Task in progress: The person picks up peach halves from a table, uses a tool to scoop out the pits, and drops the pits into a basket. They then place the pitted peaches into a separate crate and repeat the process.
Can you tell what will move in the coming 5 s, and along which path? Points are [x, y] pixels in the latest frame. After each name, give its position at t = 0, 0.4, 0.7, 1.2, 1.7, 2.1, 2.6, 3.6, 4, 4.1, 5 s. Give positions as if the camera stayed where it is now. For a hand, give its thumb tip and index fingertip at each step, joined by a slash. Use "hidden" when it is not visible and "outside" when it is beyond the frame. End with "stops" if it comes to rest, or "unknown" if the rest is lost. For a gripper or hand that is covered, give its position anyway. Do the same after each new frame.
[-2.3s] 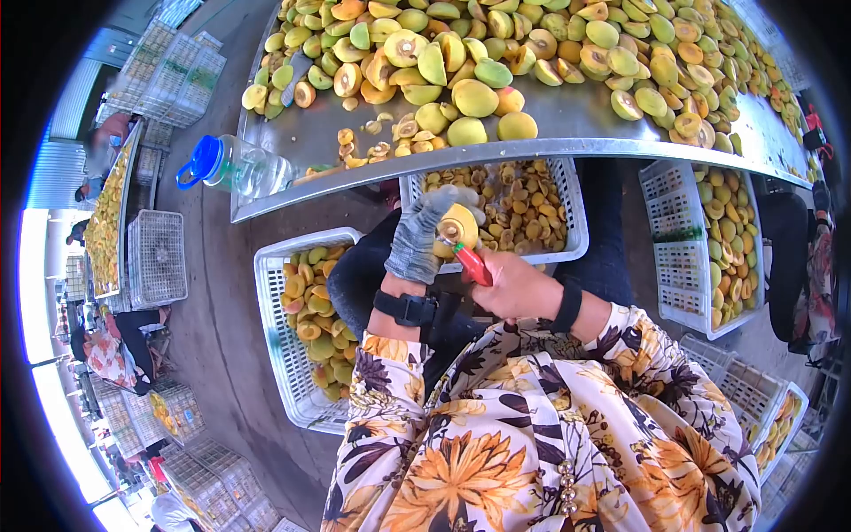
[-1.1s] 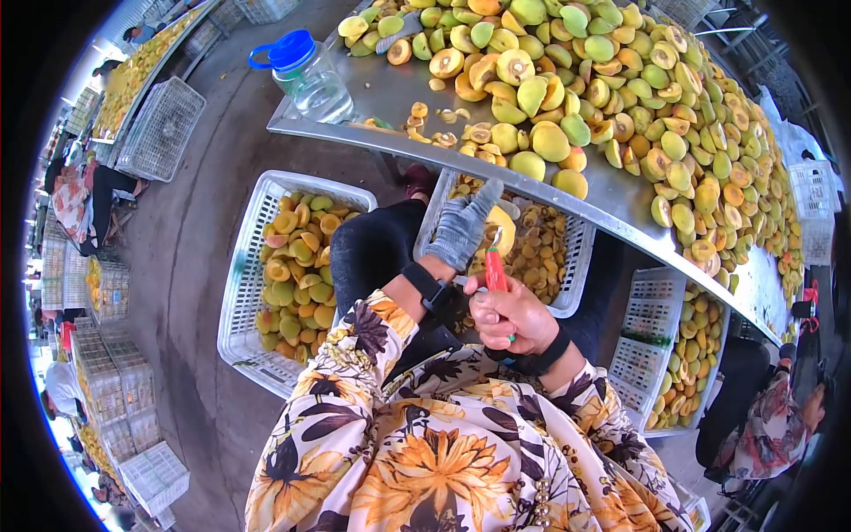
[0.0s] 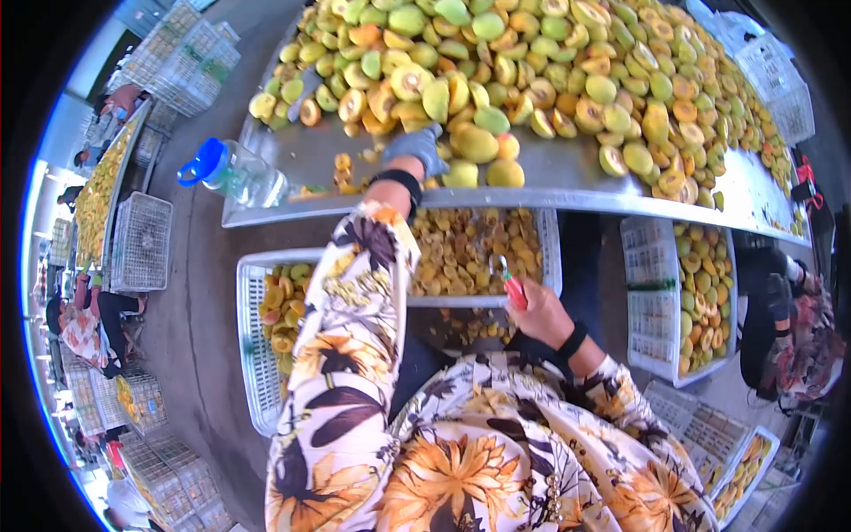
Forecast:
red-handled pitting tool: [513, 289] [511, 285] [512, 268] [483, 274] [478, 279] [473, 295] [466, 301] [455, 301] [451, 300] [451, 297] [453, 274]
orange peach half: [423, 155] [422, 155] [412, 214] [454, 294] [429, 279] [450, 272] [446, 277] [443, 275] [439, 273] [438, 269] [457, 260]
left hand: [442, 171]/[434, 130] [426, 162]/[419, 133] [391, 205]/[411, 200] [429, 249]/[457, 252] [409, 254]/[428, 254] [429, 246]/[444, 239] [447, 244]/[463, 251] [437, 243]/[446, 241] [438, 248]/[450, 249] [431, 241]/[435, 241] [438, 262]/[441, 250]
right hand: [510, 302]/[517, 292] [504, 300]/[510, 286] [492, 285]/[501, 260] [458, 301]/[464, 278] [465, 298]/[478, 276] [471, 313]/[480, 295] [472, 321]/[477, 305] [461, 321]/[459, 305] [457, 327]/[458, 311] [451, 332]/[453, 320] [454, 294]/[466, 278]

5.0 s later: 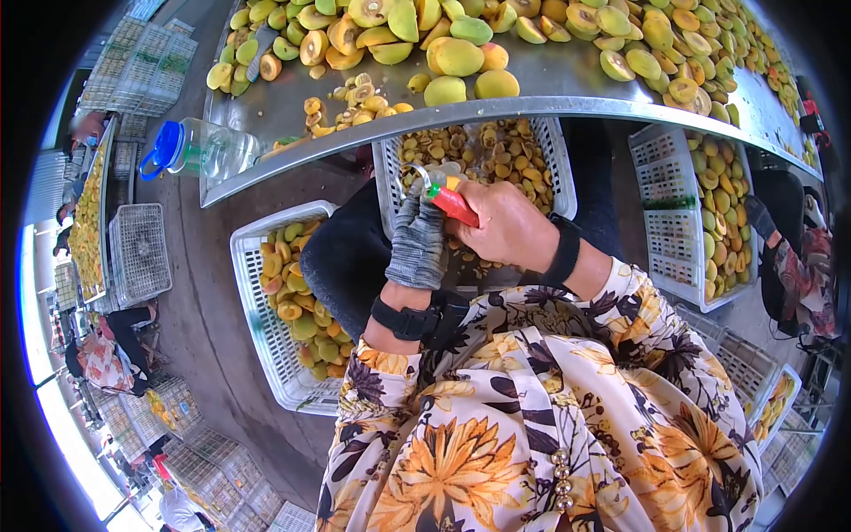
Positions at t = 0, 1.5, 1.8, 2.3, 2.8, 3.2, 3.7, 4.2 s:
red-handled pitting tool: [449, 202] [473, 218] [467, 234] [461, 229] [448, 234] [447, 233] [444, 240] [437, 240]
orange peach half: [453, 186] [445, 195] [447, 206] [438, 204] [429, 204] [428, 202] [429, 205] [420, 206]
left hand: [431, 192]/[433, 177] [422, 172]/[429, 158] [433, 171]/[438, 166] [434, 167]/[440, 165] [420, 172]/[430, 173] [399, 160]/[429, 166] [413, 170]/[422, 173] [403, 165]/[425, 173]
right hand: [453, 225]/[465, 205] [475, 240]/[481, 225] [472, 258]/[472, 237] [468, 245]/[467, 232] [459, 265]/[457, 258] [448, 267]/[447, 260] [453, 276]/[449, 263] [442, 268]/[444, 250]

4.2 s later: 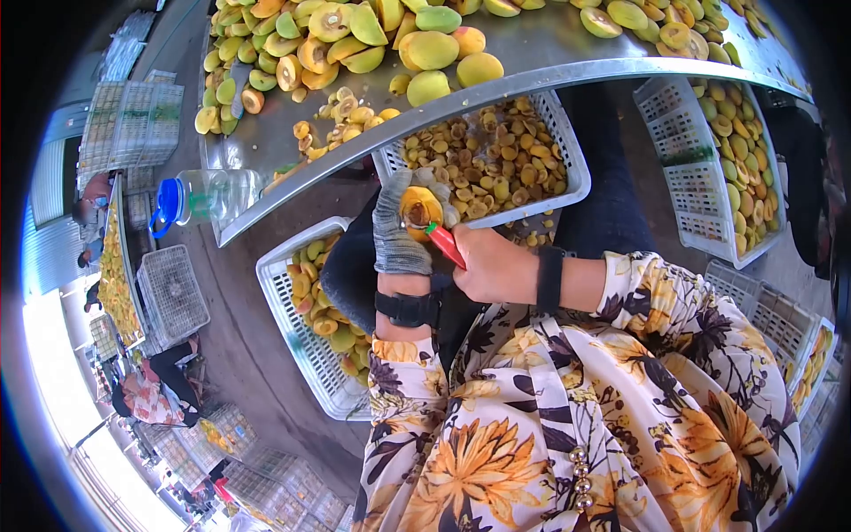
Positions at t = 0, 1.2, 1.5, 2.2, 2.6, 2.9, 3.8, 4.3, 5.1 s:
red-handled pitting tool: [445, 243] [464, 233] [464, 234] [462, 232] [455, 231] [451, 230] [453, 228] [451, 220] [494, 190]
orange peach half: [420, 213] [439, 206] [444, 203] [433, 208] [435, 204] [437, 205] [432, 212] [423, 205] hidden
left hand: [394, 175]/[419, 179] [423, 172]/[427, 167] [429, 173]/[428, 170] [396, 168]/[429, 170] [399, 177]/[420, 168] [402, 174]/[420, 173] [412, 175]/[439, 183] [379, 179]/[405, 168] [316, 185]/[289, 164]
right hand: [455, 271]/[455, 252] [467, 251]/[468, 234] [469, 279]/[473, 271] [471, 251]/[469, 232] [453, 265]/[462, 259] [457, 260]/[459, 260] [457, 262]/[459, 259] [442, 237]/[450, 224] [491, 209]/[509, 194]

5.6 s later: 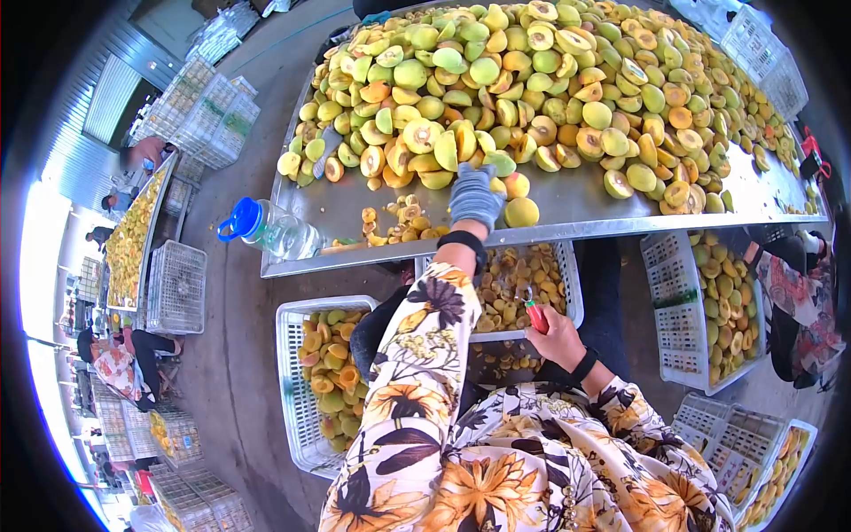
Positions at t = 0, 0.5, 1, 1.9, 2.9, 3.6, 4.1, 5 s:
red-handled pitting tool: [536, 315] [542, 321] [525, 305] [500, 337] [482, 341] [474, 347] [470, 335] [479, 318]
large yellow-green peach half: [480, 211] [472, 236] [461, 267] [485, 312] [471, 316] [463, 318] [453, 296] [462, 290]
left hand: [503, 193]/[490, 168] [495, 193]/[463, 165] [420, 236]/[465, 240] [478, 261]/[495, 275] [468, 290]/[483, 289] [453, 293]/[474, 291] [443, 271]/[453, 268] [441, 269]/[450, 258]
right hand: [530, 329]/[536, 309] [535, 330]/[539, 311] [515, 319]/[521, 288] [504, 351]/[507, 336] [481, 367]/[480, 359] [469, 378]/[463, 373] [466, 366]/[459, 360] [475, 332]/[483, 322]

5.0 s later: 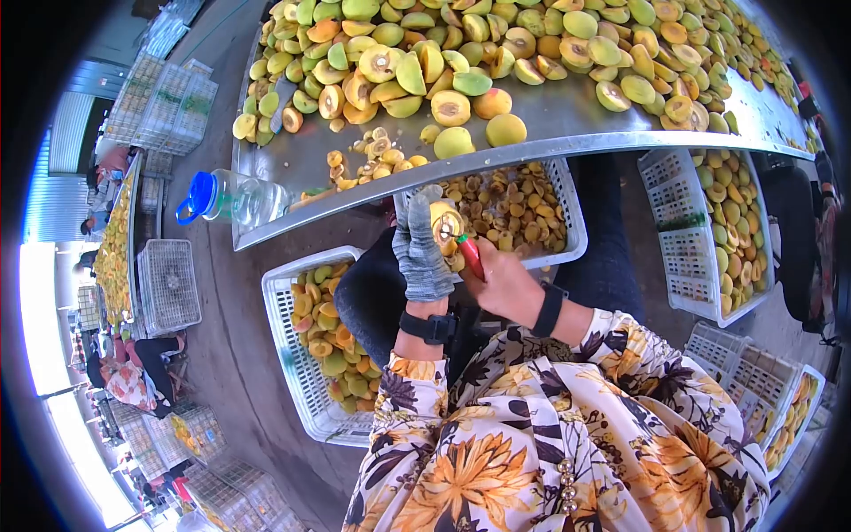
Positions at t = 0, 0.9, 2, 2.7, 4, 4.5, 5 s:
red-handled pitting tool: [471, 255] [461, 274] [515, 259] [522, 236] [499, 257] [498, 272] [493, 249]
green-skinned peach half: [453, 142] [453, 142] [453, 142] [426, 190] [471, 230] [482, 243] [471, 222]
left hand: [417, 204]/[428, 190] [443, 208]/[443, 199] [362, 195]/[350, 180] [382, 168]/[420, 158] [427, 213]/[442, 195] [471, 197]/[482, 203] [451, 200]/[439, 182]
right hand: [468, 272]/[475, 259] [456, 303]/[448, 303] [513, 273]/[520, 258] [511, 249]/[518, 229] [496, 274]/[506, 258] [502, 290]/[506, 273] [498, 269]/[500, 255]

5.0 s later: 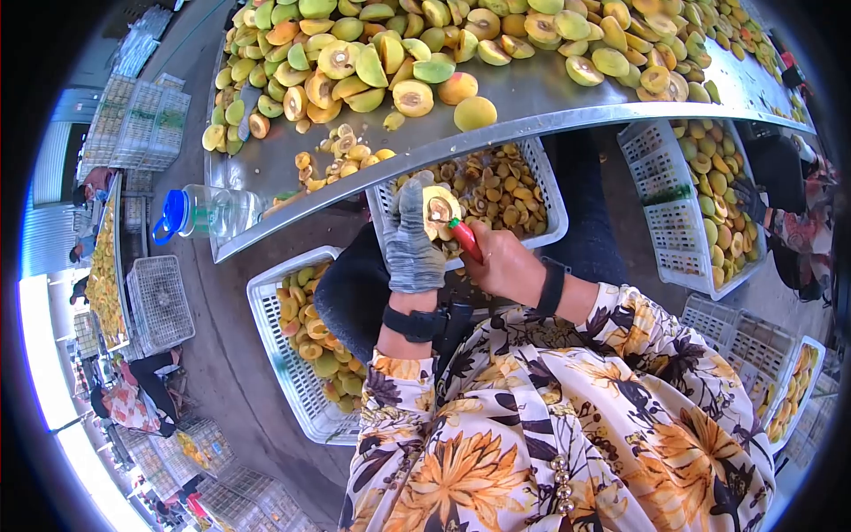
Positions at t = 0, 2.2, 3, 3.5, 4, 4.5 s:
red-handled pitting tool: [464, 238] [475, 232] [540, 201] [478, 191] [487, 227] [488, 232]
green-skinned peach half: [440, 213] [327, 278] hidden hidden hidden hidden
pale yellow peach half: [412, 97] [412, 97] [442, 97] [432, 160] [458, 196] [472, 199]
left hand: [415, 192]/[404, 174] [328, 266]/[314, 251] [445, 97]/[408, 76] [401, 129]/[423, 133] [423, 183]/[423, 167] [443, 187]/[454, 171]
right hand: [471, 259]/[473, 244] [479, 247]/[485, 226] [528, 222]/[537, 208] [468, 216]/[480, 189] [481, 250]/[493, 231] [483, 254]/[494, 240]

